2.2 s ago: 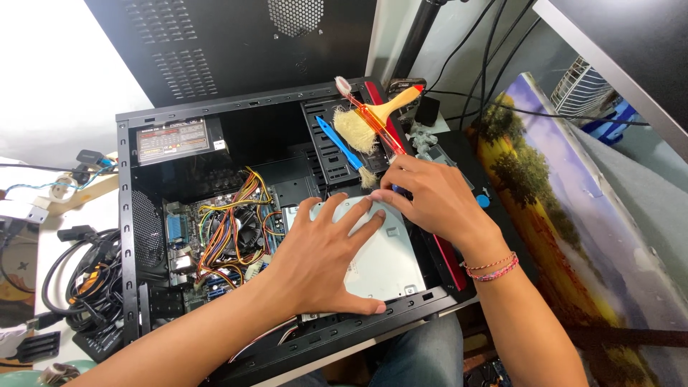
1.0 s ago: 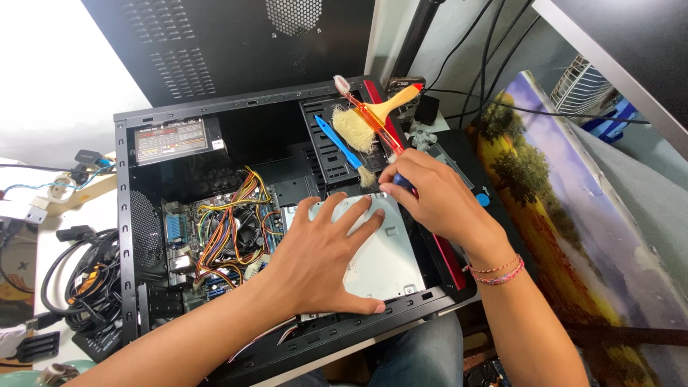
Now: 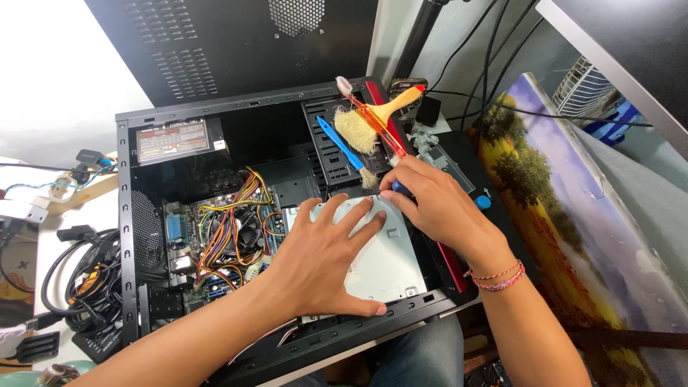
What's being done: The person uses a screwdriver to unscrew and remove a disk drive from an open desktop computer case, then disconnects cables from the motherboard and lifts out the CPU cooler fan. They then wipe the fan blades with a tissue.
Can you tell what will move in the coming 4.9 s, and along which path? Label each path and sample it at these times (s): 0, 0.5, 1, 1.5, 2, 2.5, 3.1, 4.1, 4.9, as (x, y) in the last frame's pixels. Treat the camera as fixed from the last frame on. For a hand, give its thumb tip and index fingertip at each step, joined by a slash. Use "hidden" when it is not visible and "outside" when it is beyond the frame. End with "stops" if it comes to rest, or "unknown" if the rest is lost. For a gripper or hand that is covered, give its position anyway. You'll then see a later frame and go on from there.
small blue screwdriver: (399, 187) (395, 191) (405, 180) (415, 167) (409, 171) (400, 173) (399, 175) (393, 175) (393, 173)
right hand: (385, 199)/(389, 188) (386, 197)/(391, 190) (385, 198)/(385, 189) (396, 169)/(396, 133) (402, 159)/(398, 167) (389, 168)/(390, 172) (376, 178)/(384, 165) (386, 173)/(382, 134) (381, 176)/(388, 141)

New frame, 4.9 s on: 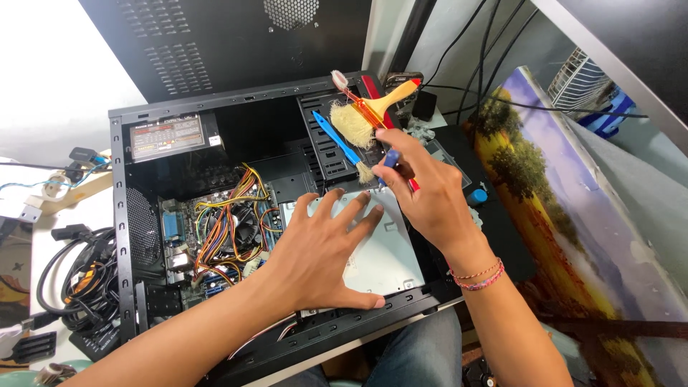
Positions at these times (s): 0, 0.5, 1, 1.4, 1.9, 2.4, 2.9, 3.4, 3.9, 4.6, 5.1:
small blue screwdriver: (388, 167) (388, 173) (390, 167) (397, 169) (394, 170) (390, 166) (417, 161) (422, 172) (413, 167) (350, 166) (324, 151)
left hand: (382, 306)/(372, 208) (382, 306)/(373, 207) (382, 308)/(373, 209) (383, 306)/(373, 209) (382, 306)/(374, 209) (381, 306)/(373, 209) (385, 308)/(375, 207) (384, 306)/(380, 215) (384, 302)/(381, 220) (360, 258)/(351, 209) (331, 206)/(308, 205)
right hand: (376, 170)/(383, 135) (383, 167)/(387, 154) (378, 160)/(389, 150) (389, 154)/(401, 158) (389, 161)/(396, 147) (377, 157)/(389, 154) (417, 148)/(426, 151) (424, 158)/(432, 158) (420, 175)/(411, 166) (350, 178)/(345, 158) (322, 167)/(333, 158)

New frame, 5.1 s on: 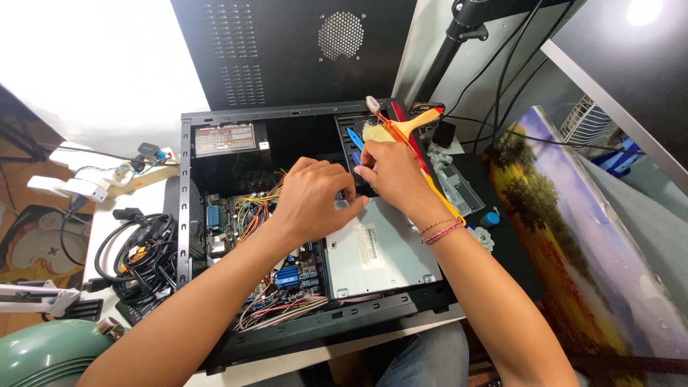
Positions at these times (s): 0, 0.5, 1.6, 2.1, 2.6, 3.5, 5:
silver optical disk drive: (380, 243) (378, 244) (376, 242) (398, 249) (475, 310) outside outside
left hand: (364, 203)/(344, 201) (353, 206)/(339, 205) (354, 195)/(348, 206) (371, 195)/(368, 204) (448, 253)/(446, 254) outside/(609, 367) outside/(562, 374)
right hand: (357, 172)/(368, 165) (400, 220)/(421, 209) (398, 235)/(422, 211) (446, 232)/(441, 209) (534, 302)/(529, 264) outside outside

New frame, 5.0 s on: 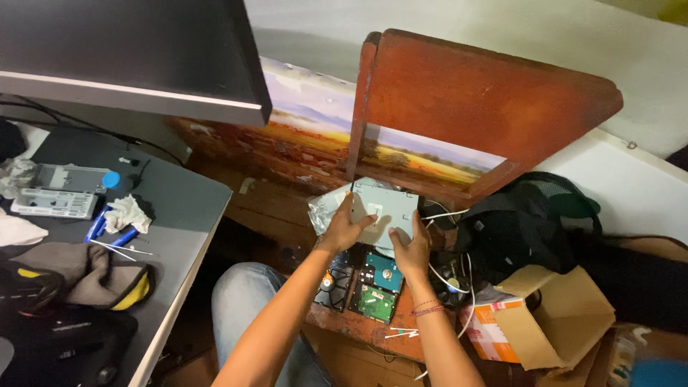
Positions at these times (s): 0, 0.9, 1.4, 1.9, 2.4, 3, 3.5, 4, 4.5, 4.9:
silver optical disk drive: (384, 215) (367, 213) (367, 213) hidden hidden hidden hidden hidden hidden hidden
left hand: (375, 218)/(349, 193) (240, 333)/(239, 321) outside outside outside outside outside outside outside outside
right hand: (390, 229)/(417, 210) (255, 309)/(266, 321) outside outside outside outside outside outside outside outside

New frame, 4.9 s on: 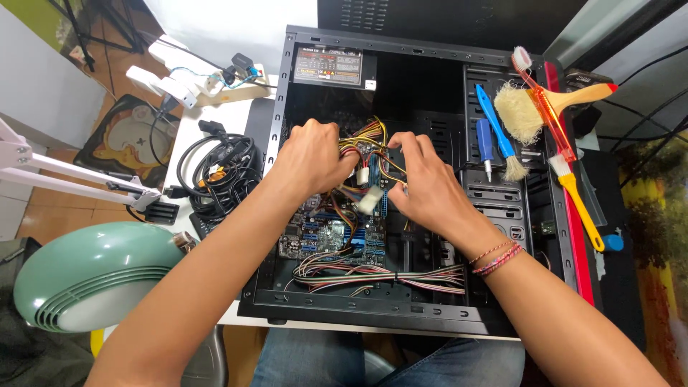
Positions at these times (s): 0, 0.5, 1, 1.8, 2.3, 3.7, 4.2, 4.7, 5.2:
bundle of multicolored power supply cables: (368, 156) (379, 164) (382, 168) (383, 169) (382, 169) (393, 149) (390, 146) (390, 152) (391, 153)
left hand: (355, 153)/(327, 147) (380, 188)/(371, 160) (366, 181)/(378, 118) (326, 169)/(348, 145) (331, 130)/(334, 129) (302, 114)/(316, 92) (294, 107)/(310, 84) (304, 104)/(315, 95) (306, 111)/(318, 96)
right hand: (399, 184)/(396, 144) (412, 168)/(394, 138) (398, 187)/(389, 127) (382, 169)/(385, 152) (392, 154)/(383, 115) (323, 149)/(326, 138) (322, 149)/(330, 141) (320, 144)/(322, 137) (322, 146)/(324, 140)

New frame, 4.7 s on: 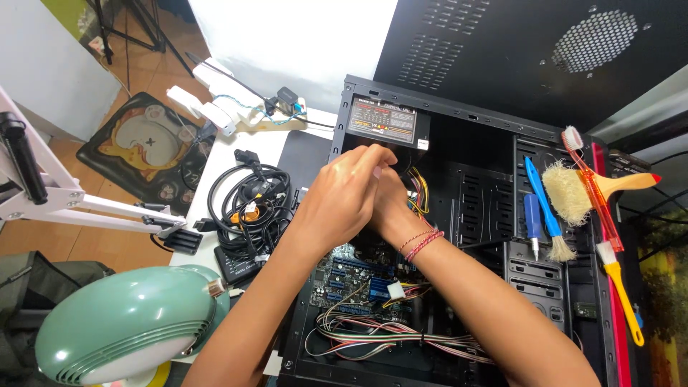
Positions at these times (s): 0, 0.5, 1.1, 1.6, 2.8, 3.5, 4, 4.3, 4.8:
bundle of multicolored power supply cables: (417, 193) (422, 195) (420, 196) (419, 196) (421, 196) (427, 234) (439, 220) (445, 215) (456, 209)
left hand: (375, 168)/(387, 160) (375, 173)/(388, 160) (366, 183)/(392, 159) (365, 185)/(393, 160) (368, 185)/(396, 152) (398, 209)/(396, 188) (399, 221)/(396, 196) stops
right hand: (356, 184)/(359, 178) (358, 187)/(361, 181) (350, 186)/(355, 182) (349, 186)/(356, 181) (368, 191)/(371, 190) (425, 246)/(436, 237) (445, 242)/(431, 212) (457, 228)/(447, 211) (422, 250)/(408, 231)

